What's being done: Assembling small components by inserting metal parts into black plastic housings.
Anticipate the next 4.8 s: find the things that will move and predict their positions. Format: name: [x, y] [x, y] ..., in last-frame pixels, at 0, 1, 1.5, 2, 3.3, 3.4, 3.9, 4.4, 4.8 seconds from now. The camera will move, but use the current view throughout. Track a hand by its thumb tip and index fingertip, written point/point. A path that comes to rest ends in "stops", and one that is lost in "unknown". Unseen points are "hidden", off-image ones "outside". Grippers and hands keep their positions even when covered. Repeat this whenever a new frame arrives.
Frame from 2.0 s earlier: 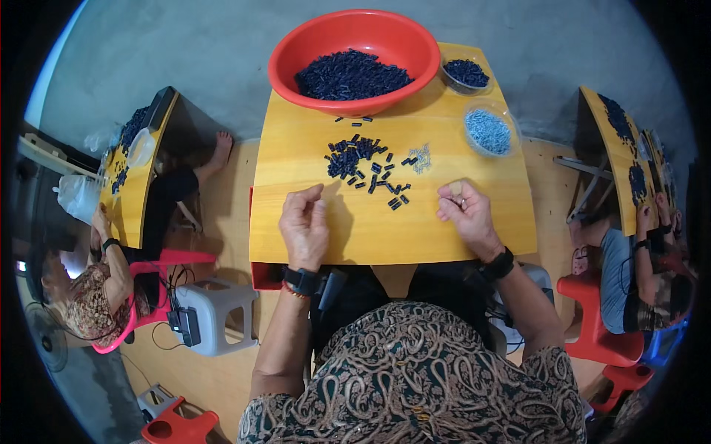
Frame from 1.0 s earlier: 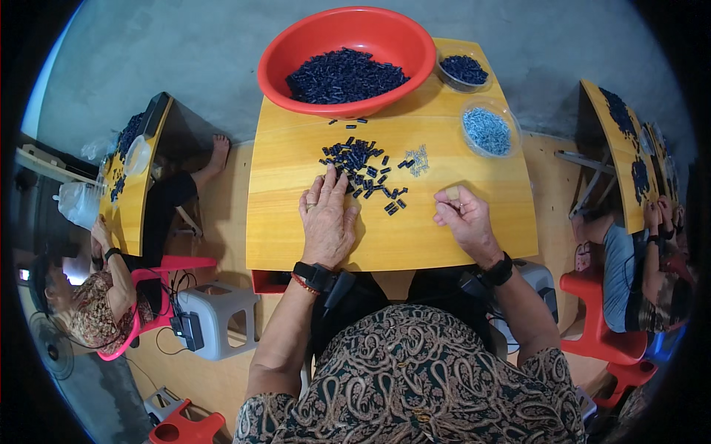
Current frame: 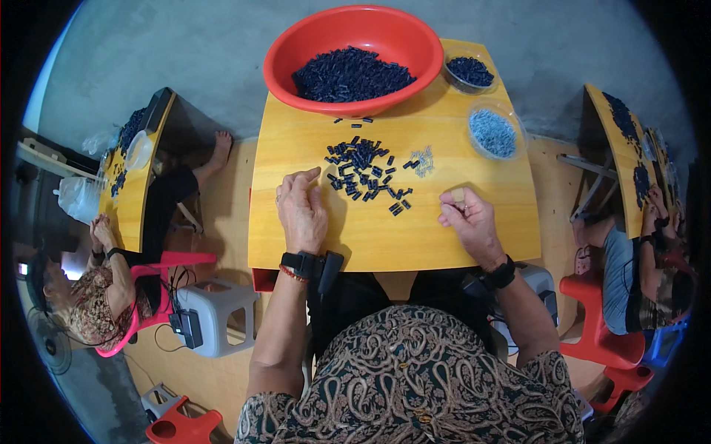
black plastic housing: hidden [313, 191] [346, 209] [348, 208] [344, 210] [345, 212] [324, 202] [330, 202] [339, 204]
small dark plastic insert: hidden hidden hidden hidden hidden hidden hidden [337, 183] [339, 197]
left hand: [315, 192]/[317, 172] [311, 194]/[307, 191] [346, 212]/[342, 206] [348, 213]/[344, 207] [341, 211]/[338, 211] [343, 212]/[340, 210] [322, 208]/[320, 199] [328, 207]/[327, 199] [337, 209]/[336, 202]
right hand: [446, 207]/[443, 201] [446, 206]/[444, 198] [426, 206]/[420, 193] [385, 205]/[379, 201] [350, 213]/[343, 207] [352, 216]/[344, 207] [344, 185]/[340, 179] [344, 184]/[344, 183] [345, 194]/[343, 190]

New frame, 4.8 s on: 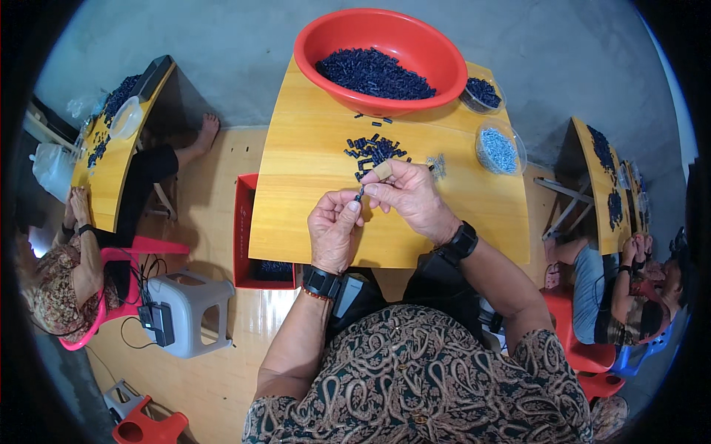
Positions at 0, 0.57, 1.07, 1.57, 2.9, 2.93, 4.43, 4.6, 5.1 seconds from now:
black plastic housing: [358, 199] [360, 200] [360, 200] [362, 201] [361, 203] [360, 204] [371, 210] stops
left hand: [356, 203]/[355, 197] [358, 204]/[357, 199] [359, 205]/[357, 200] [360, 203]/[360, 200] [360, 205]/[356, 203] [361, 205]/[357, 203] [366, 213]/[369, 216] [366, 212]/[367, 214] [365, 209]/[365, 209]
right hand: [370, 189]/[367, 185] [370, 191]/[367, 188] [369, 194]/[368, 192] [371, 192]/[371, 189] [367, 199]/[371, 203] [368, 200]/[371, 204] [373, 222]/[376, 213] [369, 223]/[372, 213] [373, 219]/[371, 205]

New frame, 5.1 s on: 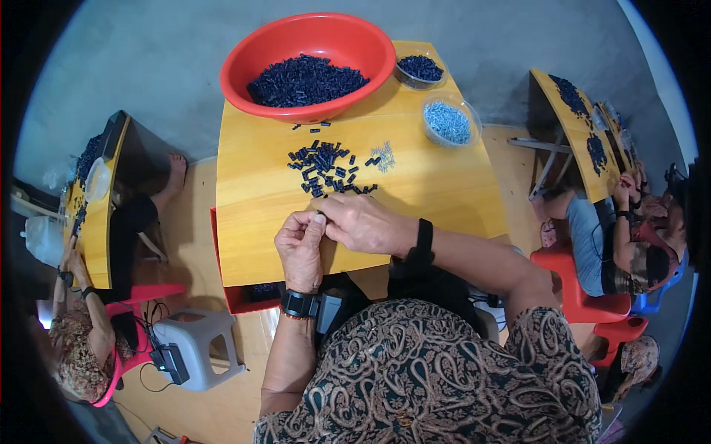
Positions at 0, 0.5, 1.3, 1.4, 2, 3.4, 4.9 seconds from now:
black plastic housing: [320, 213] [258, 220] hidden hidden hidden hidden hidden
left hand: [318, 217]/[318, 217] [263, 225]/[258, 222] [228, 276]/[231, 281] [229, 276]/[232, 280] [230, 277]/[232, 272] [313, 207]/[312, 201] [347, 225]/[346, 221]
right hand: [326, 226]/[321, 212] [402, 166]/[401, 164] [408, 176]/[401, 168] [406, 176]/[399, 168] [424, 178]/[424, 175] [417, 192]/[416, 189] [366, 218]/[364, 211]

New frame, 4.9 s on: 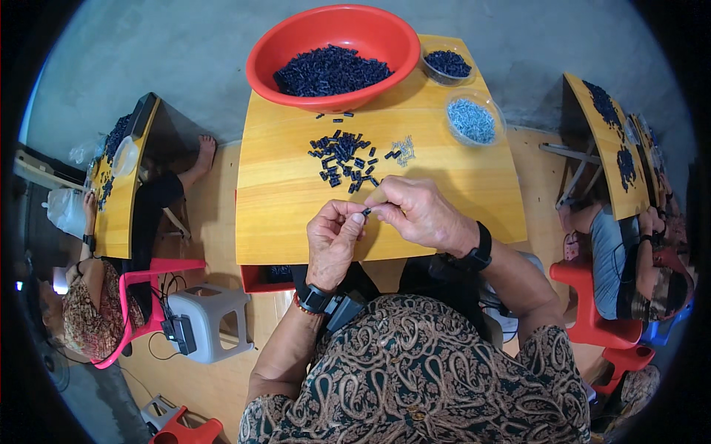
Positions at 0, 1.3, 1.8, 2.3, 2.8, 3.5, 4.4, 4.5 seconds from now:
black plastic housing: [366, 212] [366, 210] [366, 208] [369, 208] [365, 208] [365, 210] [333, 202] [333, 203]
left hand: [361, 214]/[361, 211] [361, 212]/[362, 210] [361, 210]/[362, 208] [365, 211]/[365, 210] [358, 210]/[360, 209] [359, 213]/[361, 210] [334, 205]/[331, 205] [331, 206]/[328, 204]
right hand: [380, 209]/[378, 202] [377, 204]/[367, 199] [381, 202]/[372, 201] [380, 203]/[372, 203] [380, 205]/[372, 197] [377, 217]/[373, 210] [370, 160]/[362, 152] [367, 156]/[356, 151]

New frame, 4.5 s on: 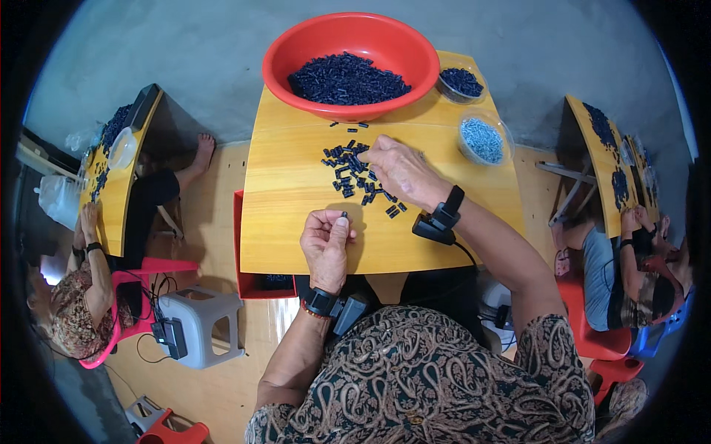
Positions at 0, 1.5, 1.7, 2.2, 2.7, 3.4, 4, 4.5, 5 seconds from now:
black plastic housing: [344, 214] [348, 216] [353, 218] [375, 225] [381, 226] [383, 228] [389, 223] [389, 227] [386, 234]
small dark plastic insert: hidden hidden [382, 197] [389, 211] [385, 217] hidden hidden hidden hidden
left hand: [343, 217]/[339, 215] [348, 218]/[346, 213] [351, 222]/[351, 217] [373, 230]/[373, 224] [379, 230]/[379, 224] [385, 231]/[384, 228] [380, 226]/[387, 224] [381, 233]/[386, 235] [381, 237]/[384, 240]
right hand: [380, 168]/[369, 162] [384, 182]/[385, 178] [389, 200]/[380, 191] [399, 212]/[389, 204] [392, 218]/[386, 213] [393, 228]/[390, 225] [389, 237]/[383, 213] [392, 242]/[385, 224] [389, 251]/[390, 240]

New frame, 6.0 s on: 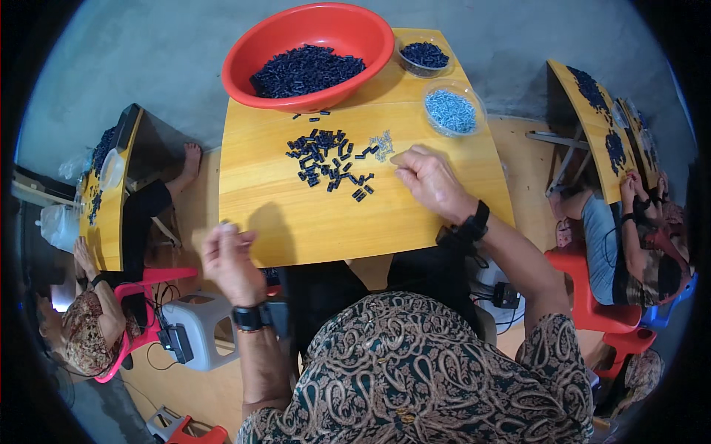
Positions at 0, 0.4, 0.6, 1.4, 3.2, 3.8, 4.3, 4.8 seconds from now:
black plastic housing: [226, 223] [212, 266] hidden hidden hidden hidden hidden hidden
left hand: [228, 229]/[224, 228] [207, 264]/[211, 270] [220, 259]/[228, 262] [198, 246]/[191, 243] [348, 217]/[346, 212] stops
right hand: [397, 176]/[393, 168] [400, 169]/[390, 163] [406, 172]/[397, 167] [402, 175]/[399, 172] [391, 198]/[389, 186] [363, 210]/[358, 203] stops

